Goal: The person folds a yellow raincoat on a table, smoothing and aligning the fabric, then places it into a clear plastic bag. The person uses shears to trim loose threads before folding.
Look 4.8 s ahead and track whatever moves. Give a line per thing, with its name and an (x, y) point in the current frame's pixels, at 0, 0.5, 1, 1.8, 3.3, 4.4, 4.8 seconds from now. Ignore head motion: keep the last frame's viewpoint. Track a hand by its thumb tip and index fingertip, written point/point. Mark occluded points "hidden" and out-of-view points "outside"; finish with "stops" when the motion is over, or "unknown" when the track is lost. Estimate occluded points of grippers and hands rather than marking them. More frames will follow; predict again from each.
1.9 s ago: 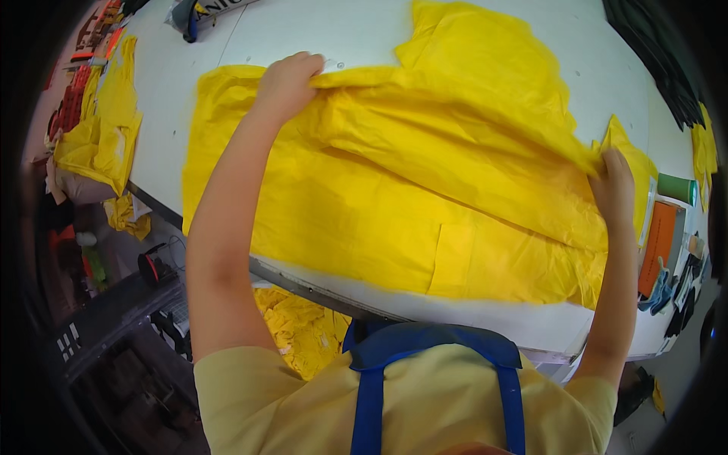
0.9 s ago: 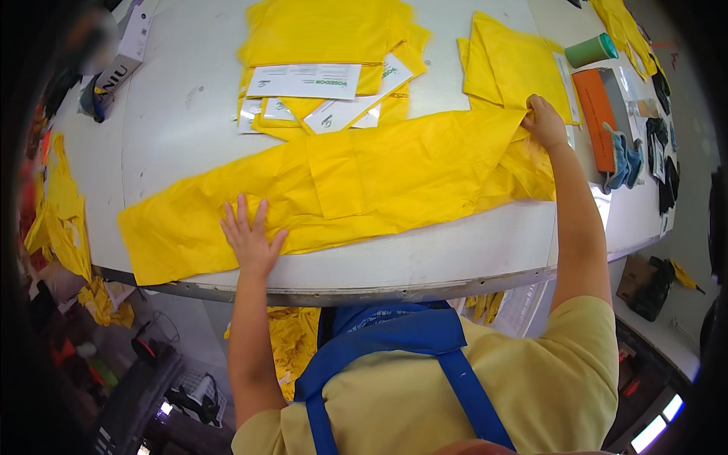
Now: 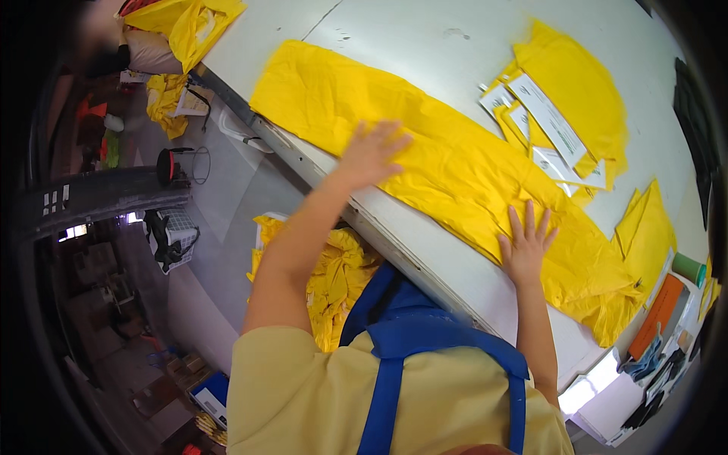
yellow raincoat: (444, 165) (418, 153) (441, 169) (567, 251) (523, 255) (525, 256) (574, 312)
left hand: (394, 168)/(402, 135) (292, 116)/(287, 115) (274, 102)/(279, 90) (534, 305)/(562, 306) (476, 233)/(495, 197) (442, 166)/(437, 154) (606, 332)/(611, 304)
right hand: (502, 238)/(512, 211) (508, 238)/(520, 212) (416, 225)/(459, 193) (509, 326)/(501, 310) (580, 293)/(601, 286) (549, 257)/(564, 239) (561, 275)/(556, 249)

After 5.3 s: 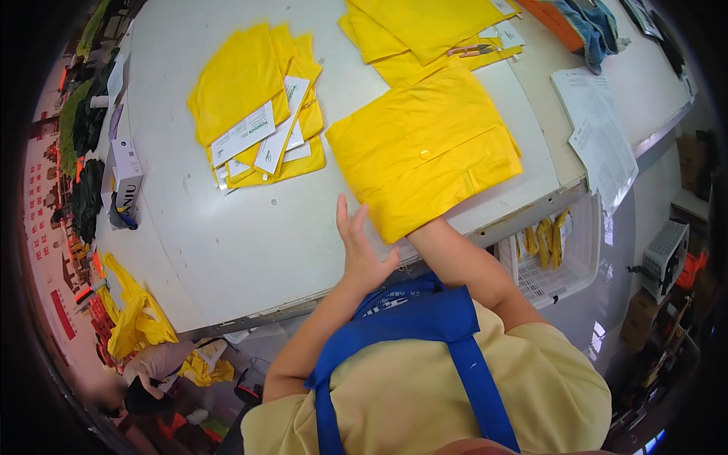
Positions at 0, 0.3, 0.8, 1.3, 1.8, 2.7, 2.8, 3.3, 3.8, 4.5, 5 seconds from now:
yellow raincoat: (423, 150) (423, 152) (378, 163) (378, 163) (381, 172) (374, 214) (377, 205) (391, 182) (401, 177) (356, 218) (371, 263)
yellow and clear plastic packaging bag: (239, 97) (239, 97) (239, 97) (239, 97) (239, 97) (239, 97) (239, 97) (239, 97) (221, 125) (282, 239) (271, 237)
left hand: (398, 234)/(375, 195) (384, 226)/(366, 192) (333, 211)/(322, 202) (395, 209)/(402, 202) (386, 220)/(382, 212) (396, 219)/(408, 209) (403, 223)/(413, 213) (247, 152)/(238, 135) (240, 168)/(239, 162) (339, 265)/(333, 259) (308, 267)/(302, 249)
right hand: (399, 155)/(372, 145) (440, 216)/(435, 216) (455, 152)/(481, 126) (453, 165)/(455, 167) (406, 143)/(418, 126) (416, 267)/(388, 210) (420, 256)/(400, 200) (430, 214)/(424, 168) (437, 211)/(432, 164) (394, 239)/(376, 199) (415, 253)/(385, 231)

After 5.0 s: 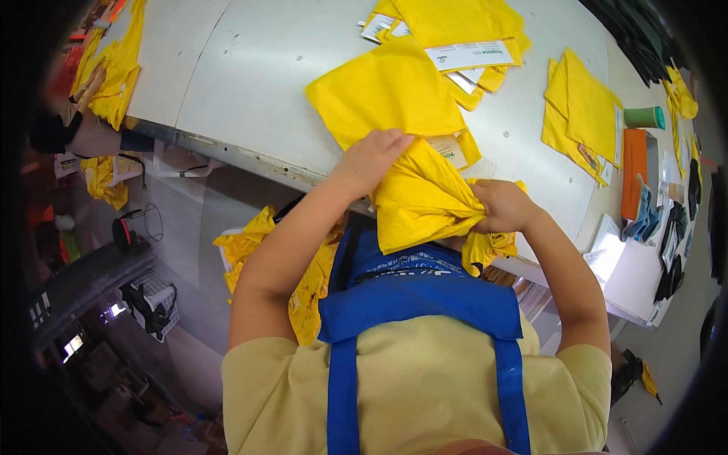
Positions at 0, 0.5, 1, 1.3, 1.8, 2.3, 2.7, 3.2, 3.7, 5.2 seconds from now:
yellow raincoat: (432, 205) (455, 188) (460, 204) (463, 188) (464, 192) (462, 192) (466, 178) (469, 180) (452, 196) hidden
yellow and clear plastic packaging bag: (387, 102) (405, 92) (415, 109) (409, 100) (460, 88) (477, 100) (490, 92) (494, 122) (466, 126) (458, 139)
left hand: (388, 156)/(406, 139) (391, 167)/(395, 154) (428, 179)/(424, 173) (446, 144)/(444, 131) (457, 153)/(464, 145) (440, 171)/(455, 154) (445, 163)/(439, 128) (433, 203)/(443, 184) (449, 200)/(452, 173) (435, 213)/(430, 170)
right hand: (479, 227)/(470, 193) (469, 208)/(482, 171) (464, 201)/(479, 168) (462, 206)/(483, 161) (470, 183)/(488, 150) (476, 170)/(483, 150) (482, 153)/(485, 137) (492, 147)/(499, 133) (461, 161)/(468, 133) unknown

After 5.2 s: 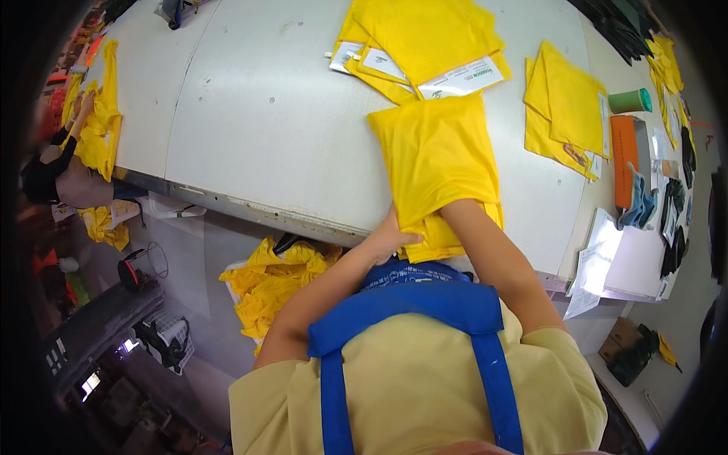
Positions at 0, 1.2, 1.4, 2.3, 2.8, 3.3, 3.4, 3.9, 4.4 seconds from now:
yellow raincoat: hidden (427, 225) (387, 187) (437, 207) (434, 220) (443, 211) (442, 213) (442, 214) (433, 224)
yellow and clear plastic packaging bag: (439, 162) (447, 162) (440, 173) (465, 229) (471, 233) (473, 234) (472, 235) (471, 235) (461, 230)
left hand: (424, 239)/(415, 195) (398, 224)/(381, 189) (367, 154)/(371, 127) (425, 182)/(425, 174) (436, 204)/(437, 206) (423, 192)/(426, 190) (422, 188)/(423, 185) (430, 186)/(429, 184) (431, 169)/(428, 170)

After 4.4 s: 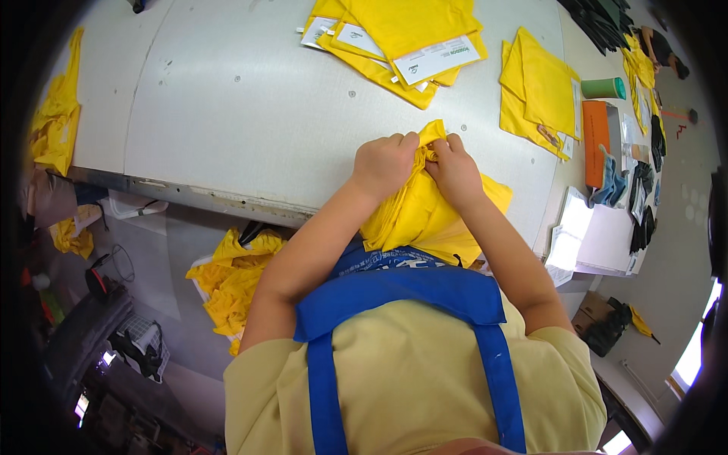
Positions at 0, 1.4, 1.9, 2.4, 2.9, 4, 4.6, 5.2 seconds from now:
yellow raincoat: (412, 205) (422, 145) (418, 142) (407, 130) hidden hidden hidden hidden
yellow and clear plastic packaging bag: (441, 210) (458, 175) (454, 175) (443, 176) (444, 169) (452, 176) stops
left hand: (410, 147)/(407, 149) (387, 183)/(380, 168) (388, 187)/(383, 155) (383, 138)/(381, 125) (403, 130)/(396, 130) (414, 158)/(409, 152) (410, 156)/(406, 148) (389, 155)/(391, 155)
right hand: (425, 163)/(438, 147) (398, 199)/(390, 177) (392, 191)/(389, 171) (392, 194)/(408, 134) (388, 164)/(399, 123) (419, 181)/(439, 141) (398, 227)/(395, 220) (446, 166)/(465, 137)

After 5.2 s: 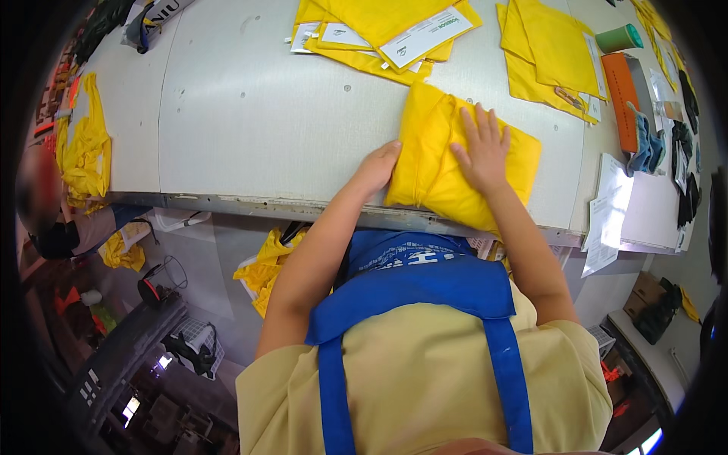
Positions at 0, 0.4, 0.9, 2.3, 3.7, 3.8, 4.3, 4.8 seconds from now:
yellow and clear plastic packaging bag: (461, 157) (468, 160) (476, 164) (465, 175) (524, 328) (531, 315) hidden hidden
left hand: (394, 142)/(400, 141) (434, 153)/(410, 130) (438, 160)/(415, 128) (428, 178)/(406, 145) (483, 311)/(500, 301) (488, 295)/(502, 281) (367, 256)/(367, 248) (344, 269)/(321, 276)
right hand: (454, 144)/(468, 111) (441, 151)/(458, 113) (446, 176)/(466, 133) (444, 161)/(445, 159) (526, 357)/(529, 352) (530, 354)/(530, 361) (484, 262)/(484, 247) (464, 245)/(464, 236)

